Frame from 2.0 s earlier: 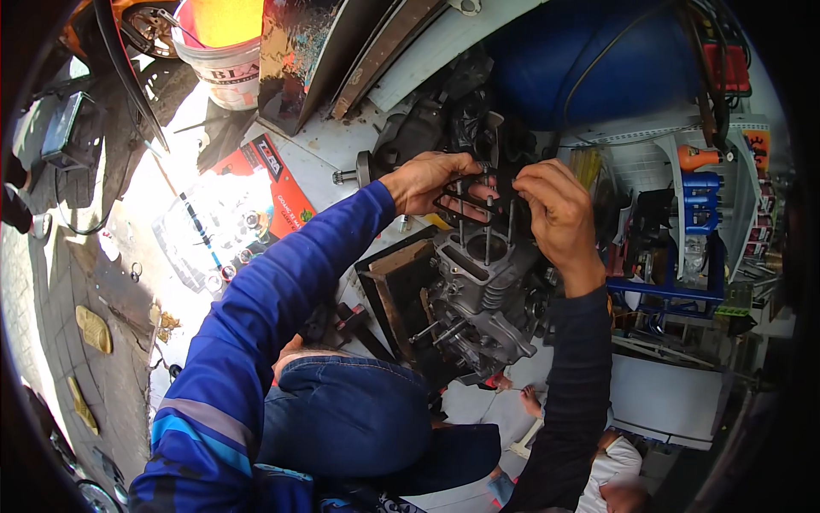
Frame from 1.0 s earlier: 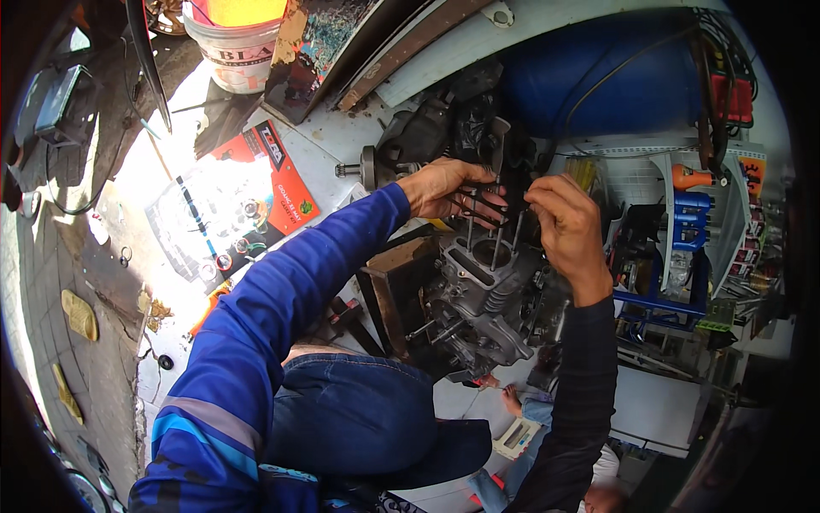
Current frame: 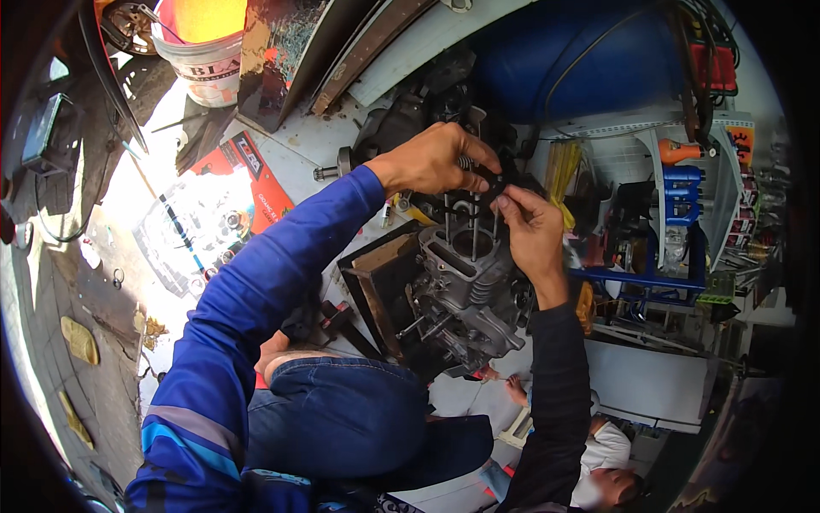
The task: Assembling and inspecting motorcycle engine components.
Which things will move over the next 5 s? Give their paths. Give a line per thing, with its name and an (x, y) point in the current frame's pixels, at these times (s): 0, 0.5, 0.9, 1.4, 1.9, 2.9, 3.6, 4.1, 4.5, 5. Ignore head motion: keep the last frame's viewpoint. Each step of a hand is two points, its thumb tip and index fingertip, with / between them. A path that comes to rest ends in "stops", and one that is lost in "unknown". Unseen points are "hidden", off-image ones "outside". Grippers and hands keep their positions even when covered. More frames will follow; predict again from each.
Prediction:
black cylinder head gasket: (474, 190) (472, 194) (472, 193) (473, 194) (472, 195) (471, 195) (465, 199) (458, 192) stops
left hand: (486, 184)/(493, 166) (486, 179)/(495, 168) (486, 181)/(496, 171) (474, 180)/(496, 175) (465, 179)/(493, 175) (473, 197)/(471, 187) (464, 190)/(460, 177) (459, 158)/(465, 167) (461, 157)/(473, 172) (463, 158)/(474, 174)

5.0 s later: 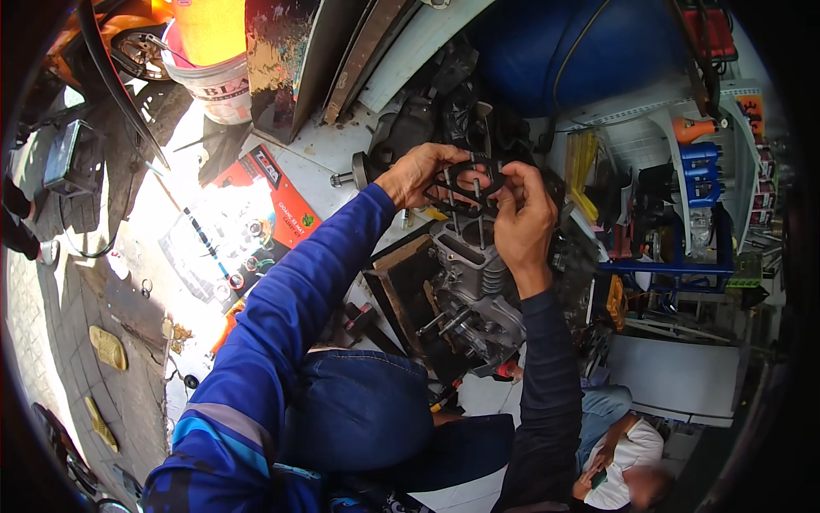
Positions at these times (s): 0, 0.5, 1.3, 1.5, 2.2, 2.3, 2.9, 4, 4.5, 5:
black cylinder head gasket: (466, 183) (467, 191) (476, 225) (473, 235) (478, 237) (479, 237) (475, 237) stops
grey engine crankcase with cylinder: (479, 298) (479, 298) (479, 298) (479, 298) (479, 298) (479, 298) (479, 298) (479, 298) (480, 272) (474, 280)
left hand: (466, 150)/(480, 165) (467, 153)/(478, 167) (450, 212)/(459, 201) (444, 225)/(451, 213) (448, 237)/(453, 228) (447, 237)/(454, 228) (447, 236)/(456, 226) (434, 209)/(441, 194) (376, 215)/(380, 224) (405, 264)/(409, 266)
right hand: (503, 186)/(506, 169) (502, 186)/(515, 154) (525, 218)/(519, 211) (519, 225)/(521, 209) (521, 230)/(523, 204) (526, 226)/(525, 201) (516, 228)/(518, 203) (554, 243)/(558, 220) (543, 322)/(526, 324) (532, 326)/(504, 319)

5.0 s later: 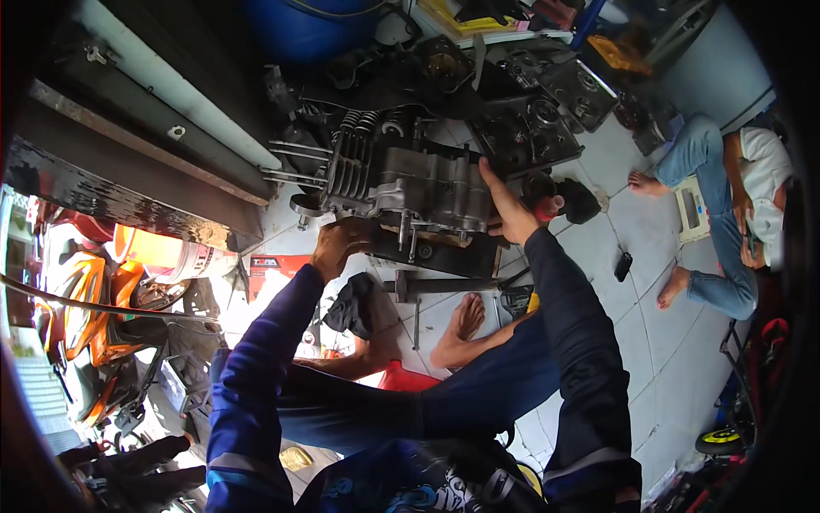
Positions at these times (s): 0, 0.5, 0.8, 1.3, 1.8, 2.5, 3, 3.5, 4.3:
black cylinder head gasket: (348, 174) (348, 174) (348, 174) (348, 174) (348, 174) (348, 174) (348, 174) (353, 210) (358, 208)
grey engine crankcase with cylinder: (413, 182) (409, 183) (403, 191) (395, 201) (394, 199) (402, 185) stops
black engine stand plate: (429, 250) (421, 243) (416, 247) (424, 238) (423, 235) (431, 231) stops
left hand: (357, 227)/(370, 224) (346, 216)/(344, 229) (342, 222)/(343, 238) (349, 258)/(354, 264) (370, 266)/(371, 274) (405, 310)/(391, 298) (357, 273)/(358, 270) (331, 214)/(329, 213) (336, 211)/(339, 205)
right hand: (488, 161)/(490, 176) (509, 210)/(509, 206) (497, 210)/(497, 211) (489, 194)/(493, 198) (470, 158)/(469, 166) (517, 126)/(520, 122) (516, 109)/(517, 95) (339, 182)/(317, 140) (350, 180)/(326, 140)

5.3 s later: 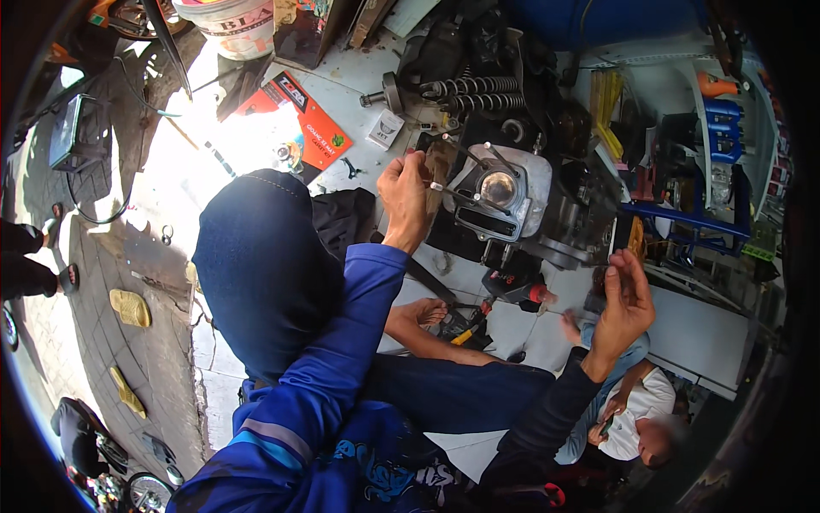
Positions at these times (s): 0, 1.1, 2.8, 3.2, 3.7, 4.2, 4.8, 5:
silver cylinder head with chrome pipe: hidden hidden (584, 179) (584, 179) (584, 184) (595, 186) (640, 206) (658, 218)
left hand: (418, 156)/(423, 160) (451, 241)/(447, 227) (707, 102)/(710, 114) (602, 167)/(606, 159) (583, 190)/(603, 175) (600, 201)/(616, 179) (664, 220)/(659, 197) (687, 237)/(694, 203)
right hand: (611, 270)/(626, 251) (616, 296)/(627, 284) (526, 293)/(528, 299) (525, 288)/(536, 297) (529, 285)/(541, 294) (532, 285)/(543, 294) (523, 284)/(537, 293) (536, 295)/(550, 298)

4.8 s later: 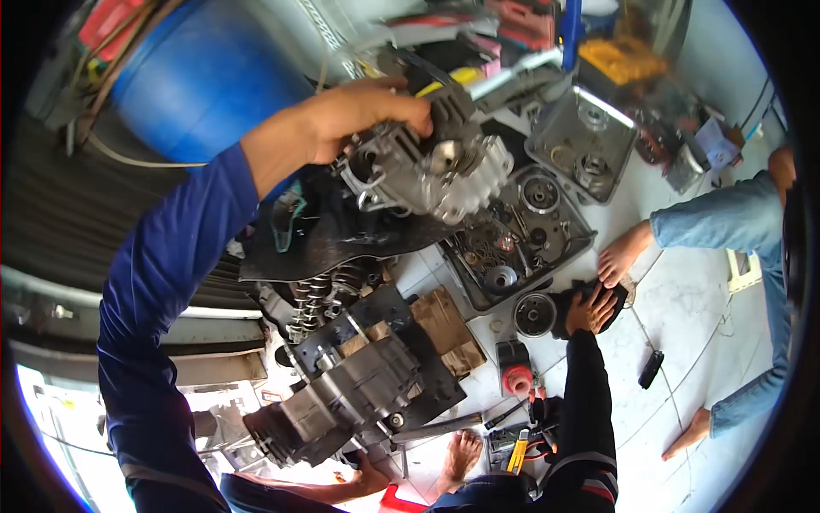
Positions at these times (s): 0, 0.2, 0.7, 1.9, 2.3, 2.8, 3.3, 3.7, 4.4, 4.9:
silver cylinder head with chrome pipe: (429, 156) (319, 262) outside outside outside outside outside (430, 507) (401, 509) (403, 507)
left hand: (427, 128)/(420, 99) (264, 273)/(291, 113) unknown
right hand: (580, 292)/(605, 278) (595, 296)/(618, 271) outside/(199, 508) outside/(273, 512) outside outside/(430, 505) outside/(426, 490) (441, 512)/(421, 482) stops

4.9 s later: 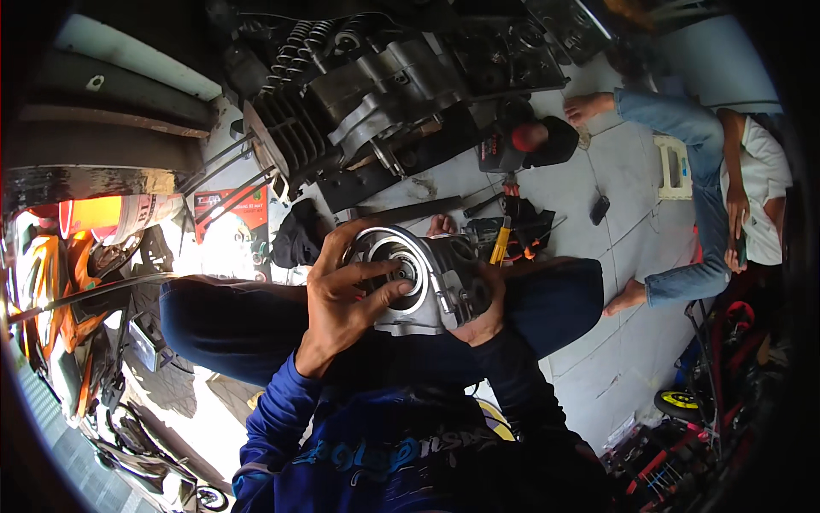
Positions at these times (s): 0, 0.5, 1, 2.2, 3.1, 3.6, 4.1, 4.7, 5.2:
silver cylinder head with chrome pipe: (416, 280) (572, 241) (598, 156) (549, 160) (548, 146) stops
metal timing chain: hidden hidden hidden (485, 44) (485, 44) (475, 54) (499, 39) (515, 24) outside
left hand: (405, 290)/(395, 263) (356, 311)/(347, 270) (403, 299)/(406, 281) (418, 281)/(421, 268) (411, 275)/(413, 266) (409, 266)/(410, 258) (421, 262)/(422, 254) (437, 259)/(439, 246) (478, 252)/(492, 230)
right hand: (479, 257)/(444, 232) (624, 257)/(604, 224) (622, 178)/(606, 152) (571, 174)/(555, 166) (501, 60)/(499, 55) (490, 59)/(489, 58) (506, 23)/(508, 20) (532, 1)/outside outside

